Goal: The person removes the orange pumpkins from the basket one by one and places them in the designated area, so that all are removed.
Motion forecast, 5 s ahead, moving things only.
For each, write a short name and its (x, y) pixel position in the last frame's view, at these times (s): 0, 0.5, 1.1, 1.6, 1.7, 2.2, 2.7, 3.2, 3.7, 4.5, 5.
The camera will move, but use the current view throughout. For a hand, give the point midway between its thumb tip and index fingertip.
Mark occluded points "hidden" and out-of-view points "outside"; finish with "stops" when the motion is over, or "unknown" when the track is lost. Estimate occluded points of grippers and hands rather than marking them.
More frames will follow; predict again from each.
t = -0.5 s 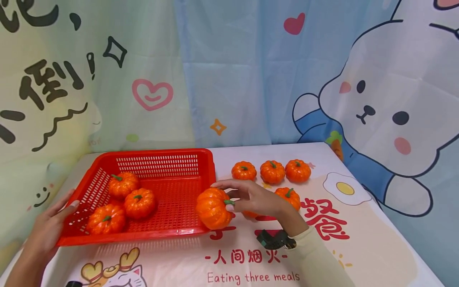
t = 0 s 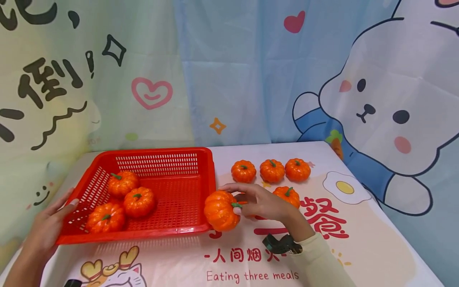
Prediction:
small orange pumpkin: (222, 211) (238, 212) (273, 202) (303, 196) (310, 193) (328, 190) (326, 196) (324, 200) (321, 199) (317, 198) (318, 197)
right hand: (234, 198) (248, 200) (281, 192) (312, 186) (318, 184) (336, 182) (333, 187) (330, 191) (327, 189) (323, 188) (328, 179)

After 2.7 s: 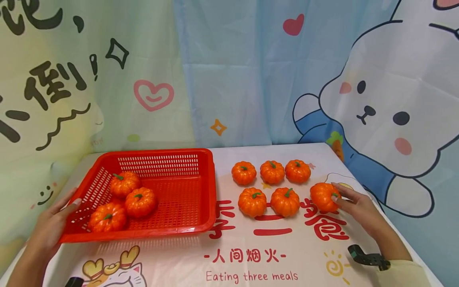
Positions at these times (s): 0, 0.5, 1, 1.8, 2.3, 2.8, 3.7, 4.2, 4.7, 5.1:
small orange pumpkin: (325, 197) (323, 201) (320, 200) (316, 198) stops
right hand: (333, 189) (330, 192) (327, 190) (323, 189) (328, 180) (313, 169) (265, 166) (237, 157) (206, 157) (184, 160)

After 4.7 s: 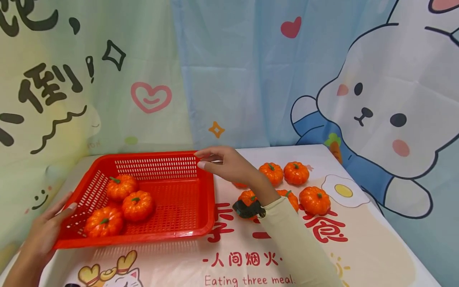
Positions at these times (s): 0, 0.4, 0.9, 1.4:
right hand: (204, 160) (182, 163) (163, 165) (155, 175)

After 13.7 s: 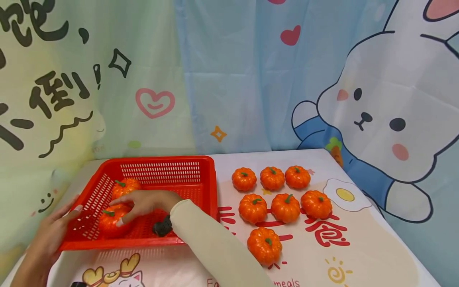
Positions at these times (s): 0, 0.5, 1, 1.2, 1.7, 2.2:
small orange pumpkin: (115, 221) (118, 227) (125, 227) (129, 226) (131, 225) (126, 221)
right hand: (125, 211) (132, 219) (131, 220) (134, 221) (135, 220) (131, 214)

